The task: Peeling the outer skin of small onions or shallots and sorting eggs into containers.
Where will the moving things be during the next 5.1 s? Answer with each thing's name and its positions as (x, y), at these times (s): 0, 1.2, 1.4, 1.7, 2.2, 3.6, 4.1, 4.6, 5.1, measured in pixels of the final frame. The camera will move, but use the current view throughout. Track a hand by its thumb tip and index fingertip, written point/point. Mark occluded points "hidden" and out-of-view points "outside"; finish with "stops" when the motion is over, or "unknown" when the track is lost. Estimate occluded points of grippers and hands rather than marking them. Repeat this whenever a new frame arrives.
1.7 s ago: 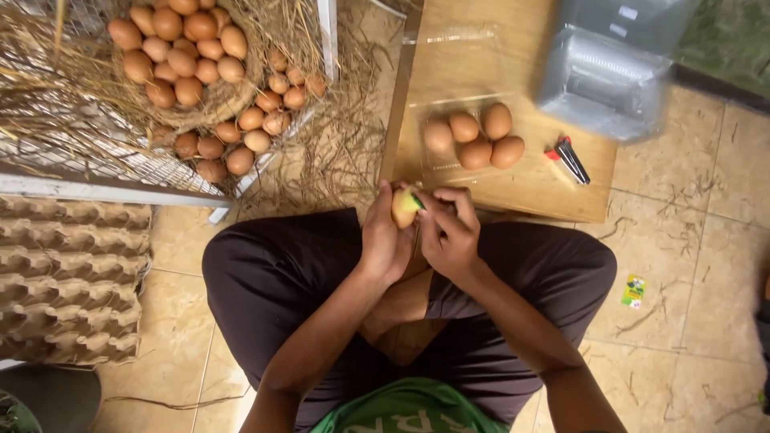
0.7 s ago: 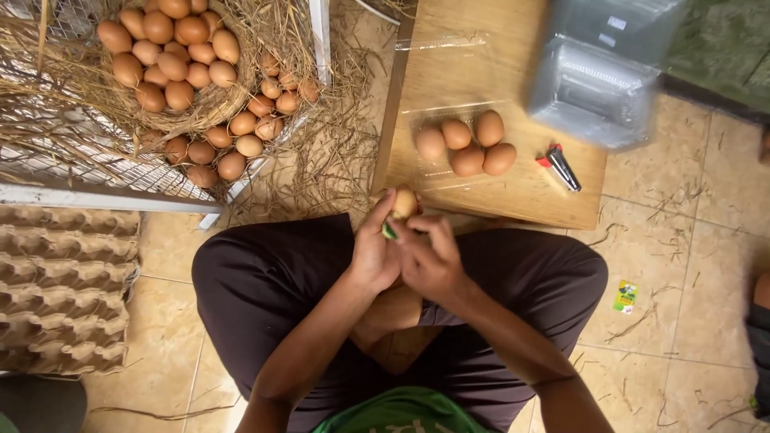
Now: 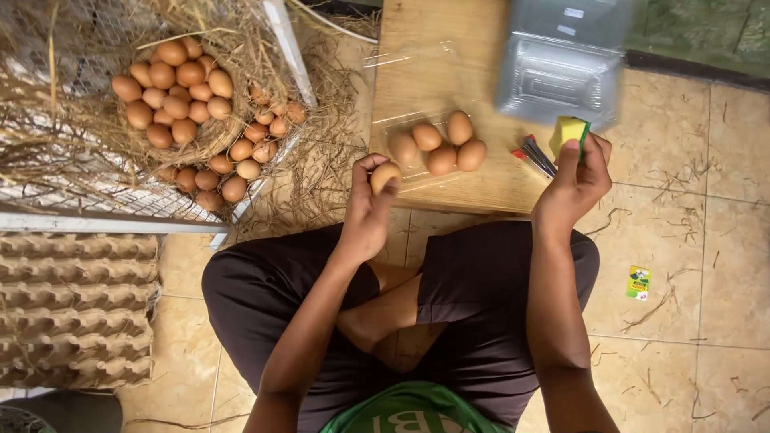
yellow and green sponge: (570, 136) (578, 131) (570, 128) (530, 143) (545, 143) (551, 146) stops
small stapler with red tips: (534, 158) (534, 158) (534, 158) (534, 158) (534, 158) (519, 154) (511, 166) (505, 168) (500, 163)
brown egg: (385, 178) (413, 169) (412, 168) (413, 169) (406, 167) stops
left hand: (396, 180)/(391, 160) (422, 178)/(413, 152) (421, 175)/(412, 144) (422, 177)/(410, 146) (371, 128)/(376, 133) (399, 165)/(420, 149) (407, 188)/(420, 173) (421, 197)/(423, 178) (431, 190)/(432, 183)
right hand: (570, 138)/(568, 122) (583, 135)/(581, 118) (576, 132)/(571, 115) (535, 147)/(537, 137) (562, 146)/(563, 141) (511, 164)/(527, 147) (481, 165)/(493, 153) (475, 164)/(484, 161) (468, 166)/(482, 152)

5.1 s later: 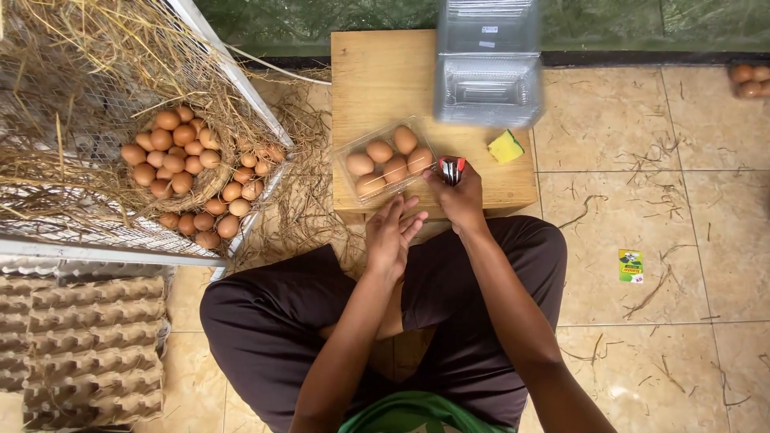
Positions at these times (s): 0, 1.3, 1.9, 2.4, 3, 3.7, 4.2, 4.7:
small stapler with red tips: (451, 170) (446, 200) (428, 204) (422, 204) (420, 201) (419, 200) (423, 202) (462, 166)
left hand: (397, 202)/(401, 197) (397, 187)/(398, 190) (402, 187)/(407, 194) (402, 192)/(405, 196) (407, 191)/(409, 197) (405, 190)/(408, 194) (406, 190)/(408, 192) (356, 203)/(355, 208)
right hand: (425, 176)/(436, 163) (444, 166)/(434, 185) (422, 178)/(418, 201) (414, 177)/(411, 199) (413, 176)/(410, 201) (413, 176)/(410, 198) (416, 181)/(418, 202) (460, 176)/(469, 150)

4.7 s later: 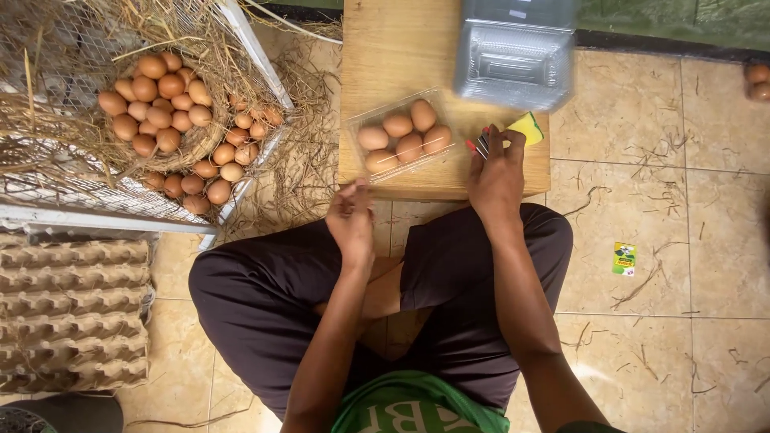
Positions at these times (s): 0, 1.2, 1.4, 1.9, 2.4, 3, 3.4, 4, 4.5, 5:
clear plastic box of eggs: (402, 137) (383, 143) (367, 151) (361, 153) (581, 144) (671, 102) (611, 82) (583, 70) (583, 65) (662, 72)
brown egg: (381, 161) (363, 166) (349, 177) (346, 180) (588, 159) (675, 105) hidden hidden hidden outside
left hand: (361, 179)/(359, 184) (362, 155)/(344, 158) (349, 160)/(337, 163) (339, 170)/(320, 167) (508, 145)/(487, 137) (598, 106)/(592, 99) (554, 89)/(546, 85) (534, 82)/(512, 83) (528, 72)/(504, 72) (719, 78)/(665, 54)
right hand: (478, 156)/(492, 128) (410, 131)/(434, 119) (401, 136)/(422, 122) (398, 137)/(419, 124) (579, 157)/(601, 150) (663, 122)/(669, 123) (611, 98)/(609, 97) (571, 87)/(574, 85) (571, 81)/(573, 82) (616, 124)/(607, 128)

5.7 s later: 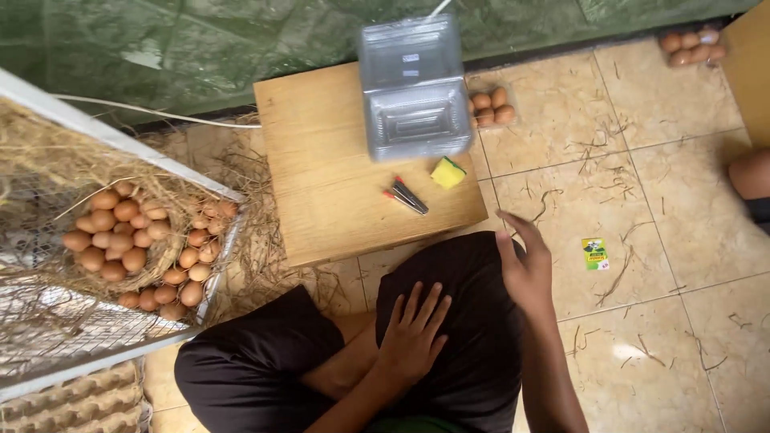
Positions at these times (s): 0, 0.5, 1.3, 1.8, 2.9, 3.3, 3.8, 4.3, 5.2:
yellow and green sponge: (449, 173) (449, 173) (449, 173) (449, 173) (449, 173) (449, 173) (449, 173) (449, 173) (449, 212)
empty clear plastic box: (416, 120) (436, 165) (431, 161) (442, 94) (358, 224) stops
left hand: (447, 337)/(448, 297) (336, 338)/(336, 330) (346, 333)/(345, 328) (349, 334)/(349, 328) (349, 266)/(320, 234) (340, 270)/(308, 242) (224, 274)/(226, 272) (139, 249)/(119, 255) (139, 276)/(128, 268)
right hand: (500, 235)/(500, 215) (426, 192)/(421, 183) (432, 174)/(428, 164) (473, 116)/(467, 114) (352, 265)/(350, 252) (391, 228)/(389, 218) (410, 230)/(418, 217) (408, 232)/(416, 219) (424, 205)/(433, 197)

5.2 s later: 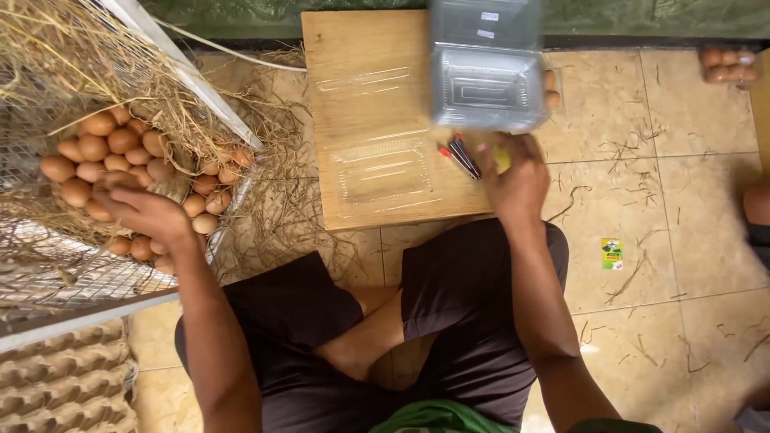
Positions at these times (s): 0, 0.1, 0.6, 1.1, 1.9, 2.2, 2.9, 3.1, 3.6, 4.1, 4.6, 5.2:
yellow and green sponge: (499, 158) (506, 150) (528, 140) (363, 172) (374, 192) (376, 207) (400, 181) (382, 211) (390, 182) (373, 207) (386, 209) (376, 216)
brown egg: (118, 184) (161, 195) (350, 162) (353, 167) (368, 175) (367, 181) (389, 200) (384, 188) (388, 202) (380, 180) stops
left hand: (110, 191)/(94, 179) (144, 192)/(146, 182) (345, 154)/(352, 129) (333, 156)/(361, 147) (344, 168)/(376, 163) (347, 169)/(375, 163) (376, 183)/(395, 176) (372, 187)/(394, 177) (379, 188)/(401, 177) (363, 180)/(386, 162) (377, 183)/(396, 168) (366, 178)/(396, 164)
right hand: (484, 147)/(496, 138) (505, 141)/(518, 133) (524, 148)/(537, 139) (379, 182)/(362, 176) (382, 194)/(367, 189) (384, 206)/(366, 215) (417, 178)/(397, 174) (383, 214)/(371, 219) (405, 183)/(393, 182) (387, 212)/(382, 208) (388, 213)/(376, 212) (384, 218)/(375, 219)

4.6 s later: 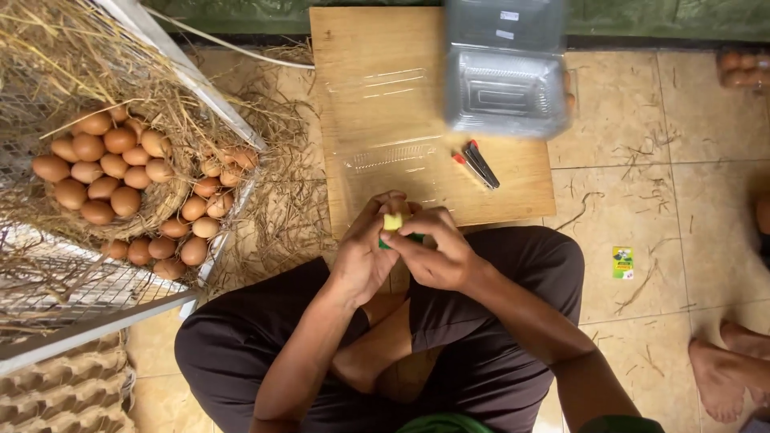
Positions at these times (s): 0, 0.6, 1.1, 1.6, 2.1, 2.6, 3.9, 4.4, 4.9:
yellow and green sponge: (392, 227) (381, 235) (396, 231) (411, 196) (403, 206) (410, 209) (401, 214) (393, 226) (395, 222)
brown egg: (395, 209) (391, 208) (390, 216) (401, 227) (396, 224) (401, 228) (391, 226) (387, 218) (387, 220)
left hand: (384, 207)/(404, 190) (373, 201)/(404, 185) (387, 202)/(403, 197) (386, 205)/(407, 198) (356, 200)/(410, 182) (398, 217)/(407, 191) (382, 201)/(399, 192) (385, 212)/(402, 190) (373, 199)/(399, 192)
right hand: (396, 238)/(384, 237) (392, 243)/(382, 244) (402, 233)/(405, 232) (423, 200)/(413, 195) (418, 211)/(405, 205) (425, 217)/(410, 212) (424, 213)/(406, 210) (410, 230)/(397, 226) (410, 228)/(395, 223)

